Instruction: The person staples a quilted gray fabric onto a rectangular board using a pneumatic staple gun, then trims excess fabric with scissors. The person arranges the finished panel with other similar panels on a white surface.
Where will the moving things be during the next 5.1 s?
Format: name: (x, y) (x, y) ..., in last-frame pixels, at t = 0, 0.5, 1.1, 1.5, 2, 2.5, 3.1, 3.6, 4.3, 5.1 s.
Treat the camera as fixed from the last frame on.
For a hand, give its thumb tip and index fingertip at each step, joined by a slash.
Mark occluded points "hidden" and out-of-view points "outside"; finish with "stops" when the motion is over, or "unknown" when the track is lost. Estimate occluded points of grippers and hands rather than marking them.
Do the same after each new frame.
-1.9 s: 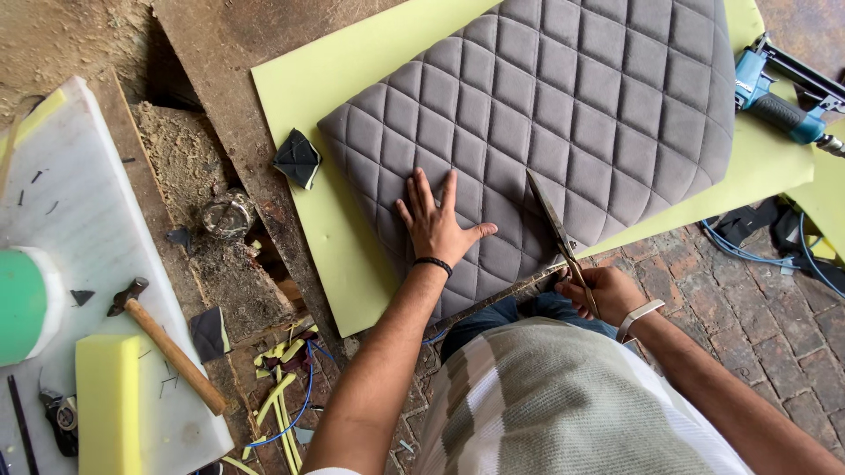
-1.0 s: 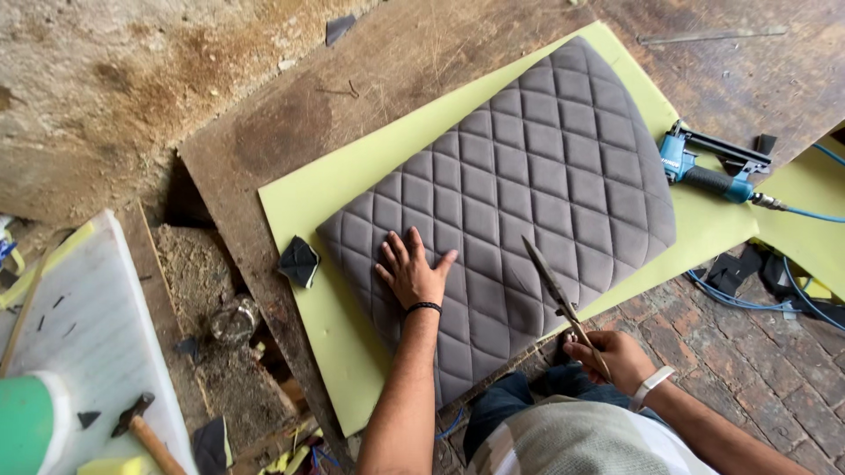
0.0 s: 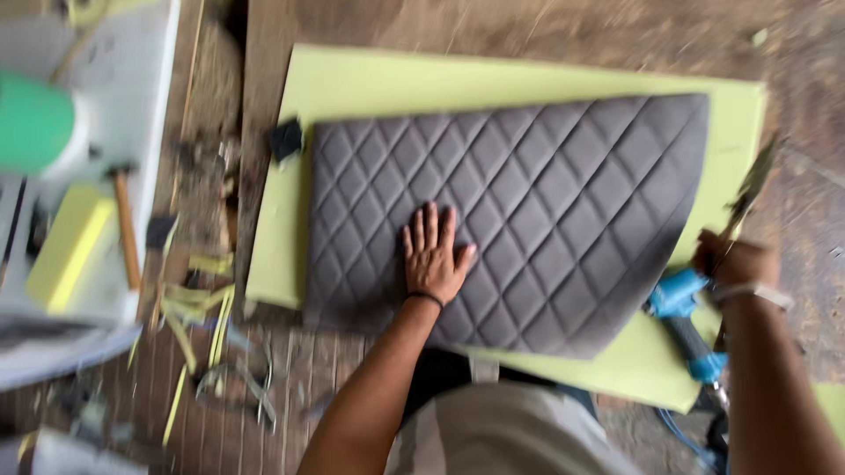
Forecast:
metal scissors: (742, 205) (724, 194) hidden hidden hidden hidden hidden hidden hidden hidden
gray quilted panel: (495, 224) (503, 219) (459, 284) (367, 264) (229, 453) outside outside outside outside outside
left hand: (474, 246)/(448, 206) (436, 363)/(424, 325) (412, 410)/(412, 402) (341, 458)/(367, 407) outside outside outside outside outside outside
right hand: (702, 227)/(707, 244) (639, 231)/(694, 210) (614, 309)/(583, 244) (415, 294)/(387, 250) (216, 450)/(228, 408) (113, 472)/outside outside outside outside outside

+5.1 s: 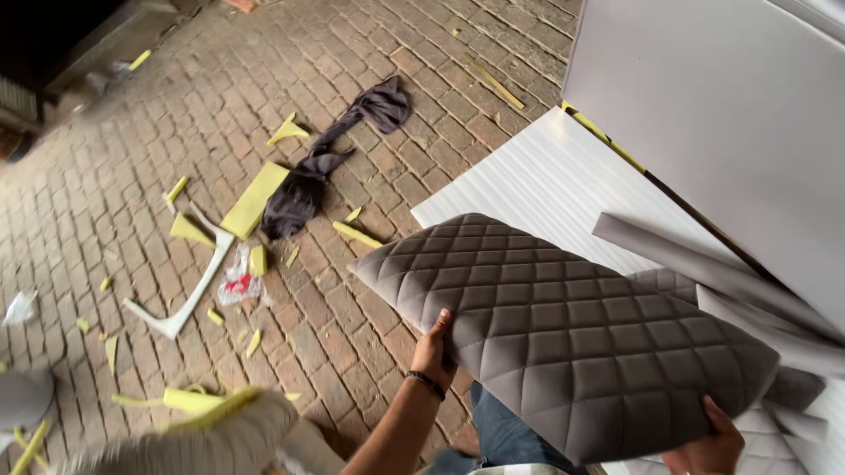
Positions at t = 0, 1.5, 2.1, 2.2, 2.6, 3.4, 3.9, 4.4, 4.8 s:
gray quilted panel: (568, 330) (518, 198) stops
gray quilted panel: (683, 397) (683, 397) (683, 397) (683, 397) (683, 397) (683, 397) (674, 445) (546, 326) (475, 292)
white foam sheet: (554, 185) (537, 306) (519, 299) (508, 305) (527, 349) stops
left hand: (444, 305)/(456, 302) (436, 226)/(428, 233) (429, 234)/(427, 237) (418, 240)/(414, 240) (444, 266)/(454, 255) (458, 281)/(476, 264) (481, 270)/(485, 269) (498, 258)/(498, 260) (410, 222)/(410, 224)
right hand: (703, 387)/(681, 364) (501, 304)/(493, 318) (493, 317)/(487, 324) (481, 319)/(471, 329) (478, 327)/(477, 326) (579, 409)/(568, 428) (594, 393)/(598, 394) (522, 369)/(526, 371) (507, 356)/(513, 366)

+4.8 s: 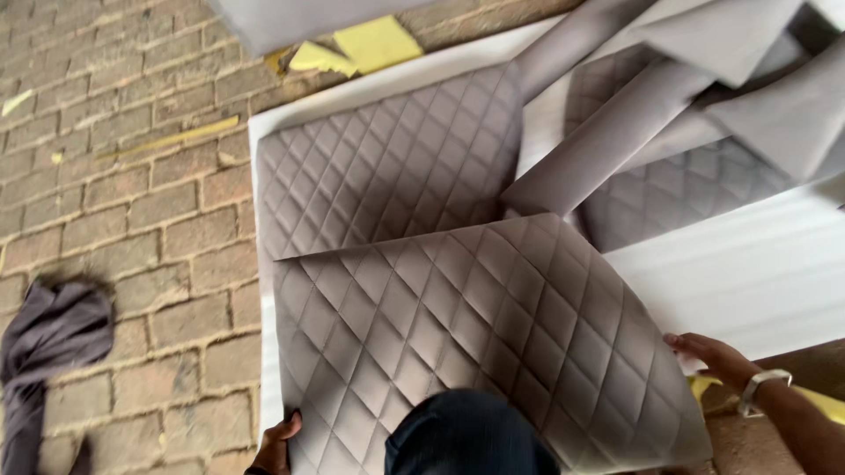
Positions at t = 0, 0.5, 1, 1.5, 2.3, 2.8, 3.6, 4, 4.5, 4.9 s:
gray quilted panel: (482, 343) (442, 368) (440, 345) (430, 329) stops
long gray padded strip: (614, 139) (614, 139) (614, 139) (620, 130) (418, 301) (310, 330) (292, 314) (217, 314) (217, 298) (217, 298)
curved gray wedge piece: (726, 33) (726, 33) (726, 33) (726, 33) (726, 33) (396, 201) (348, 206) (336, 213) (327, 215) (313, 222)
left hand: (296, 405)/(301, 404) (273, 446)/(286, 447) (273, 392)/(256, 395) (419, 358)/(409, 291) (376, 328)/(356, 347) (262, 422)/(248, 447) (246, 426)/(247, 448) (179, 414)/(186, 438) (197, 412)/(175, 408) (349, 286)/(323, 243)
right hand: (654, 348)/(663, 346) (590, 390)/(614, 379) (550, 324)/(581, 301) (560, 161)/(569, 183) (515, 265)/(505, 268) (417, 253)/(463, 240) (362, 257)/(401, 229) (348, 262)/(393, 255) (346, 268)/(396, 246) (363, 269)/(389, 255)

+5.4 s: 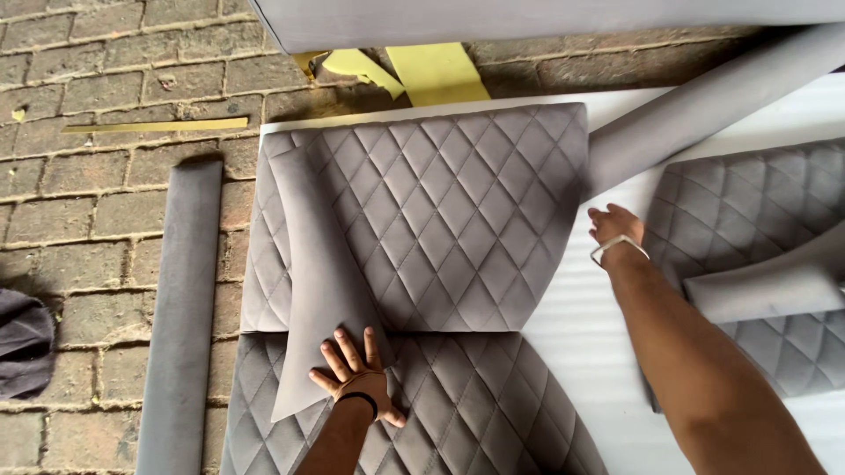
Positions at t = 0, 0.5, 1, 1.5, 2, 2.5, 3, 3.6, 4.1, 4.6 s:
long gray padded strip: (713, 106) (677, 110) (715, 124) outside (414, 381) (39, 404) (114, 374) (110, 346) stops
curved gray wedge piece: (321, 290) (321, 290) (321, 290) (321, 290) (321, 290) (321, 290) (321, 290) (321, 290) (340, 286) (603, 255)
left hand: (406, 424)/(363, 329) (405, 424)/(360, 332) (403, 421)/(357, 330) (429, 385)/(382, 332) outside outside outside (264, 464)/(239, 434) (339, 400)/(333, 372) (543, 446)/(495, 346)
right hand: (591, 210)/(601, 210) (592, 146)/(595, 165) (633, 178)/(629, 182) outside outside outside outside/(336, 458) outside/(330, 459) (478, 376)/(495, 350) (628, 274)/(657, 263)

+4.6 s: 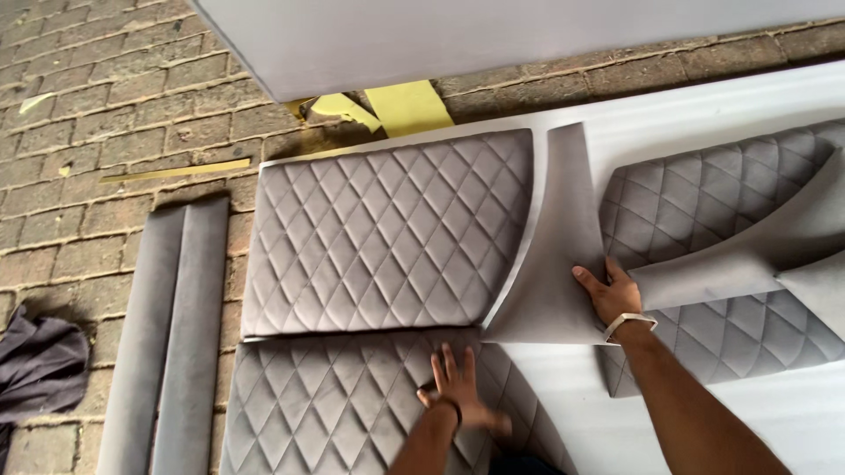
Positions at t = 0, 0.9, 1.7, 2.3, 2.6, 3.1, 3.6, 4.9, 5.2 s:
gray quilted panel: (720, 231) (720, 231) (720, 231) (697, 248) (766, 266) (782, 279) stops
curved gray wedge piece: (753, 253) (787, 247) (598, 420) (614, 438) (614, 438) (608, 430) (585, 422) (574, 399) (577, 396)
left hand: (504, 430)/(464, 344) (506, 444)/(464, 352) (504, 440)/(470, 352) outside/(568, 407) outside/(564, 407) (578, 468)/(557, 408) outside/(543, 409) (529, 470)/(495, 390) (354, 407)/(339, 371)
right hand: (571, 271)/(606, 261) (642, 265)/(704, 312) outside (687, 335)/(679, 343) (799, 357)/(811, 367) (603, 445)/(629, 421) (587, 436)/(616, 421) (601, 395)/(616, 400) (610, 393)/(640, 396)

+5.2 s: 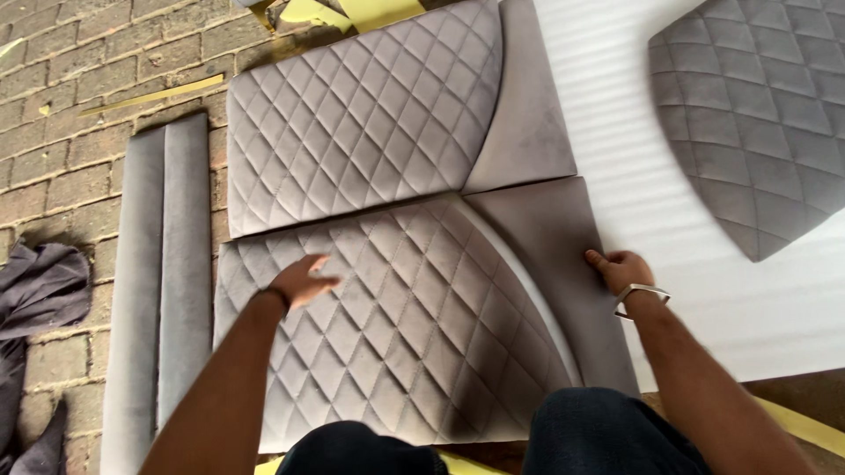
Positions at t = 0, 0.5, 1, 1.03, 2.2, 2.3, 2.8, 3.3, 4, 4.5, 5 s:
gray quilted panel: (389, 323) (382, 327) (379, 329) (378, 330) (385, 327) (386, 325) (406, 303) stops
gray quilted panel: (753, 119) (753, 119) (753, 119) (753, 119) (753, 119) (753, 119) (753, 119) (753, 119) (753, 119) (801, 79) (777, 90)
curved gray wedge piece: (557, 257) (544, 241) (544, 241) (544, 241) (551, 252) (551, 251) (550, 257) (546, 249) stops
left hand: (339, 281)/(324, 257) (250, 368)/(209, 371) (253, 376)/(214, 375) (254, 376)/(215, 375) (269, 374)/(216, 360) (268, 380)/(215, 359) (421, 315)/(428, 267) (370, 291)/(367, 245) (606, 332)/(579, 239) (604, 327)/(570, 243) (612, 326)/(574, 239)
right hand: (590, 255)/(621, 258) (517, 316)/(535, 294) (523, 321)/(542, 301) (522, 320)/(541, 300) (565, 299)/(603, 275) (563, 298)/(601, 277) (564, 299)/(609, 299) (634, 286)/(662, 276) (806, 261)/(807, 267) (837, 194)/(811, 227) outside

